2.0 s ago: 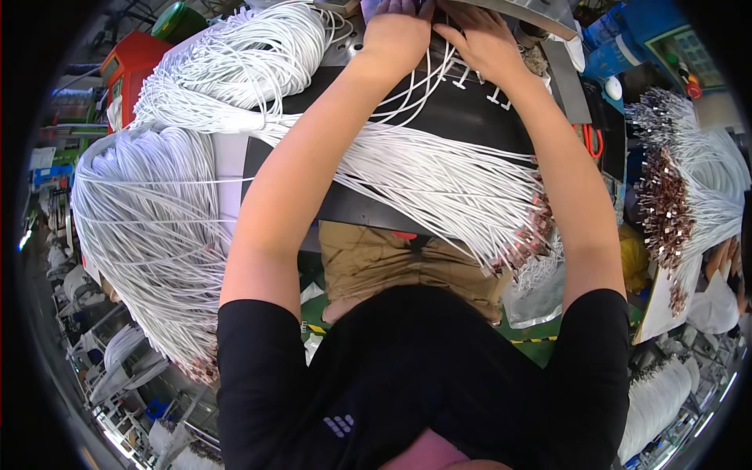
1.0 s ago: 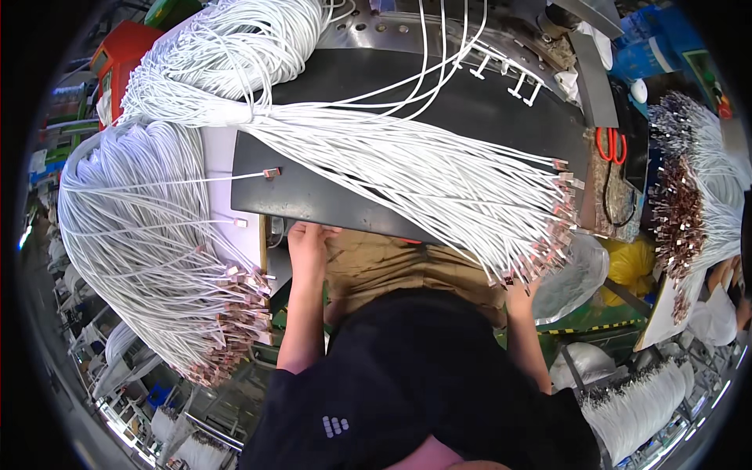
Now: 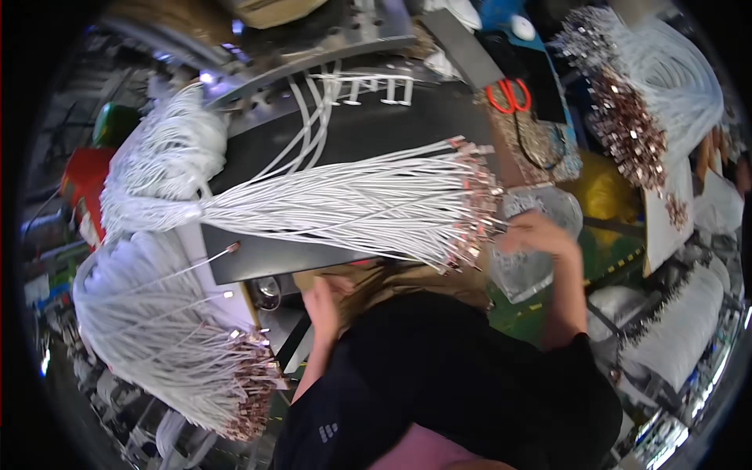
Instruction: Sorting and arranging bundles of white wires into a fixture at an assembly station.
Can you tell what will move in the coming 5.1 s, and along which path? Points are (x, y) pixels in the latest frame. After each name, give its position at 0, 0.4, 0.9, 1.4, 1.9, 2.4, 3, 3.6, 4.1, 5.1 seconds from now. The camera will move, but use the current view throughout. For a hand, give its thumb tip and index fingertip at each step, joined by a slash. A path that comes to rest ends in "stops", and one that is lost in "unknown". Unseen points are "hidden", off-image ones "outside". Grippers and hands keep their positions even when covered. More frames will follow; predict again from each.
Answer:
metal fixture bar: (367, 70) (367, 70) (367, 70) (367, 70) (367, 70) (367, 70) (367, 70) (367, 70) (365, 78) (383, 93)
tied bundle of white cables: (364, 206) (364, 206) (364, 191) (355, 212) (347, 189) (355, 202) (358, 192) (371, 204) stops
bunch of four white cables: hidden hidden hidden hidden hidden hidden hidden (391, 169) (349, 131) (364, 145)
left hand: (311, 272)/(334, 278) (412, 209)/(403, 159) (298, 165)/(289, 152) (390, 173)/(375, 150) (273, 156)/(275, 147) (311, 164)/(306, 159) (330, 142)/(321, 141) (399, 172)/(411, 176) (352, 101)/(364, 100) (374, 126)/(379, 131)
right hand: (506, 230)/(507, 241) (389, 118)/(384, 99) (533, 196)/(531, 194) (397, 179)/(382, 124) (403, 141)/(383, 115) (382, 151)/(360, 130) (405, 126)/(400, 114) (374, 144)/(358, 141) (403, 88)/(398, 71) (393, 105)/(386, 96)

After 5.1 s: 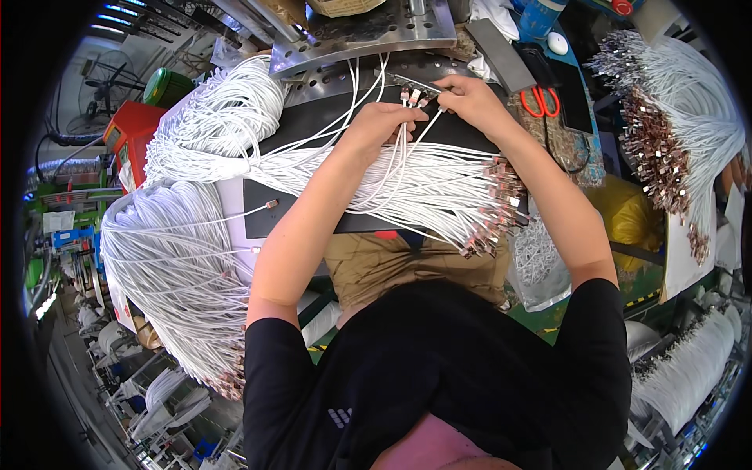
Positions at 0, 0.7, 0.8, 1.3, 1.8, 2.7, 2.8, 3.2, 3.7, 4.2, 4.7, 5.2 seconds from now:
metal fixture bar: (430, 87) (434, 91) (434, 92) (434, 95) (425, 105) (425, 105) (425, 105) (401, 86) hidden hidden hidden hidden
metal fixture bar: hidden hidden hidden hidden (370, 23) (379, 60) (429, 72) stops
white plastic runner scrap: hidden hidden hidden hidden hidden (394, 67) (410, 80) (426, 97) stops
bunch of four white cables: (364, 85) (364, 85) (364, 85) (364, 85) (364, 61) (225, 113) hidden hidden hidden hidden hidden hidden
bunch of four white cables: (408, 127) (415, 130) (415, 131) (416, 133) (423, 140) (423, 140) (423, 140) (398, 120) (380, 55) (375, 91) (366, 85) (366, 85)
left hand: (419, 113)/(423, 119) (414, 114)/(413, 123) (416, 111)/(416, 120) (401, 111)/(402, 123) (371, 80)/(367, 81) (200, 120)/(203, 145) (331, 135)/(331, 132) (419, 152)/(408, 146) (392, 49)/(383, 63) (363, 42)/(359, 24) (371, 152)/(371, 148) (316, 240)/(323, 239)
right hand: (438, 97)/(433, 90) (433, 111)/(438, 97) (437, 106)/(443, 91) (435, 113)/(438, 103) (442, 64)/(445, 51) (407, 42)/(413, 20) (439, 56)/(436, 43) (443, 90)/(433, 77) outside (372, 42)/(378, 20) (543, 78)/(532, 73) (491, 246)/(493, 235)

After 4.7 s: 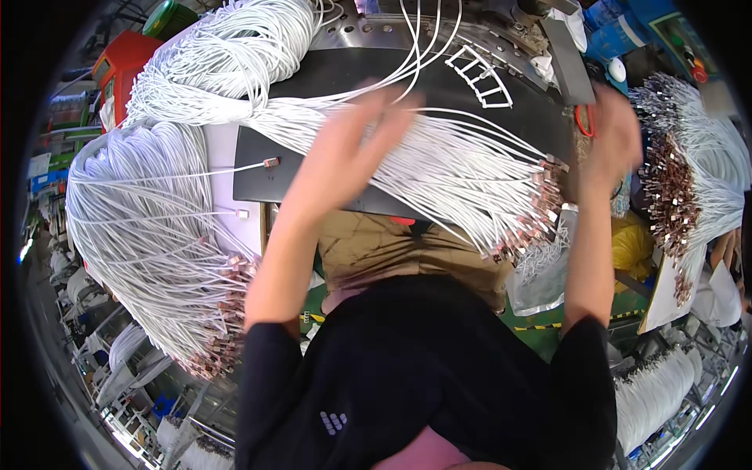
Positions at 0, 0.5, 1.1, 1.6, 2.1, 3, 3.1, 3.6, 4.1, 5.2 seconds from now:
metal fixture bar: (493, 56) (493, 56) (493, 56) (493, 56) (493, 56) (493, 56) (493, 56) (493, 56) (493, 56) (476, 65)
white plastic runner scrap: (479, 78) (479, 78) (479, 78) (479, 78) (558, 240) hidden hidden hidden hidden hidden
bunch of four white cables: hidden hidden hidden hidden hidden hidden hidden hidden (482, 133) (455, 106)
left hand: (410, 124)/(406, 119) (308, 208)/(317, 207) (296, 208)/(303, 206) (422, 243)/(427, 230) (353, 120)/(352, 100) (361, 78)/(359, 80) (367, 66)/(360, 66) (432, 91)/(403, 98) (485, 159)/(487, 171) (478, 99)/(474, 109)
right hand: (610, 103)/(597, 92) (496, 245)/(499, 234) (482, 245)/(484, 231) (553, 154)/(538, 141) (574, 225)/(565, 231) (488, 114)/(481, 87) (510, 119)/(506, 92) (482, 115)/(482, 98) (512, 97)/(499, 76) (499, 77)/(480, 68)

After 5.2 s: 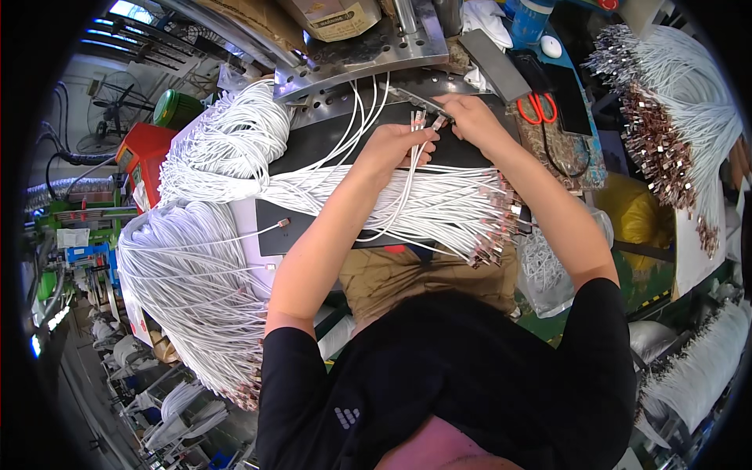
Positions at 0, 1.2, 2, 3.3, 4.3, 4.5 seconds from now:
metal fixture bar: (425, 102) (429, 106) (436, 111) (423, 122) (423, 122) (417, 119)
bunch of four white cables: (367, 110) (367, 110) (367, 110) (351, 91) hidden hidden
bunch of four white cables: (417, 143) (419, 147) (427, 146) (426, 158) (427, 155) (427, 150)
left hand: (430, 132)/(432, 140) (426, 127)/(433, 136) (414, 127)/(418, 139) (352, 76)/(351, 78) (429, 188)/(425, 180) (434, 176)/(426, 172)
right hand: (445, 105)/(431, 103) (441, 119)/(437, 111) (441, 130)/(444, 115) (406, 58)/(410, 43) (462, 109)/(457, 92) (459, 125)/(455, 110)

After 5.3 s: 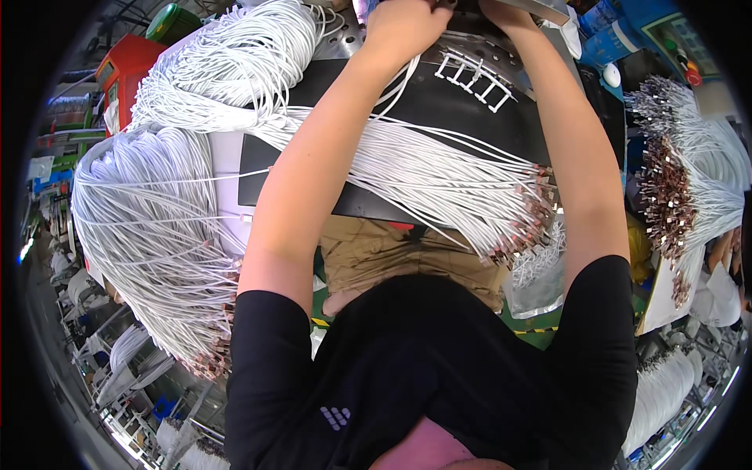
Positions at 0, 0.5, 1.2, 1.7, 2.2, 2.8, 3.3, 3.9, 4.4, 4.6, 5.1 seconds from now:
tied bundle of white cables: (423, 174) (423, 174) (423, 174) (423, 174) (423, 174) (411, 173) (411, 171) (406, 168) (406, 166) (409, 167) (433, 185)
bunch of four white cables: (402, 76) (413, 64) (402, 56) stops
left hand: (437, 7)/(429, 14) (408, 2)/outside (313, 215)/(328, 223) (322, 208)/(340, 215) (339, 224)/(356, 231) (341, 142)/(340, 106) (304, 82)/(304, 86) (357, 116)/(351, 107) (400, 100)/(393, 103) (405, 109)/(392, 115) (474, 167)/(482, 177)
right hand: outside (425, 6)/outside (494, 254)/(506, 237) (524, 255)/(525, 238) (523, 242)/(520, 247) (571, 220)/(550, 217) (588, 232)/(588, 226) (485, 111)/(477, 81) (464, 126)/(456, 105) (490, 120)/(480, 106) (498, 96)/(491, 82)

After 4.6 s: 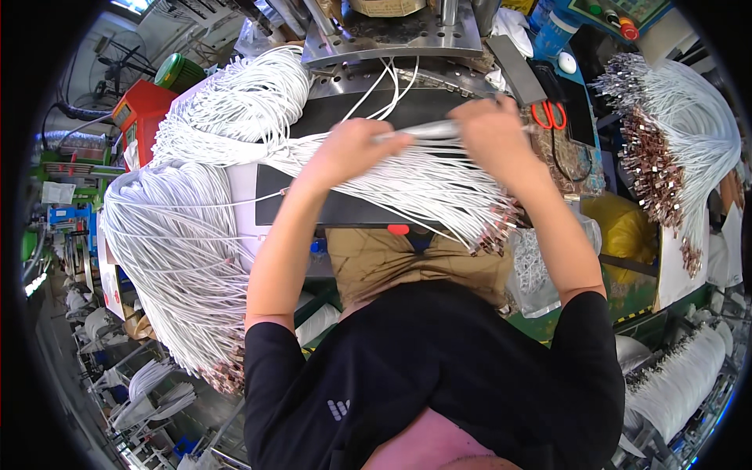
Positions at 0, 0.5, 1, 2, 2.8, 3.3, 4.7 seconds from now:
metal fixture bar: (442, 80) (442, 80) (448, 82) (450, 90) (458, 105) (460, 108) (434, 113)
tied bundle of white cables: (405, 176) (421, 193) stops
bunch of four white cables: (395, 85) (395, 85) (395, 85) (395, 85) (395, 85) (395, 85) (375, 61)
bunch of four white cables: hidden (454, 153) (424, 118) (431, 130) (449, 135) (448, 138) (438, 145)
left hand: (393, 123)/(385, 131) (457, 165)/(467, 175) (425, 96)/(433, 100) (440, 119)/(439, 126) (437, 116)/(438, 125) (430, 114)/(430, 125) (355, 78)/(352, 75)
right hand: (469, 126)/(460, 115) (470, 103)/(464, 93) (465, 128)/(462, 114) (468, 106)/(460, 98) (458, 123)/(458, 112) (461, 128)/(462, 115) (462, 47)/(466, 47)

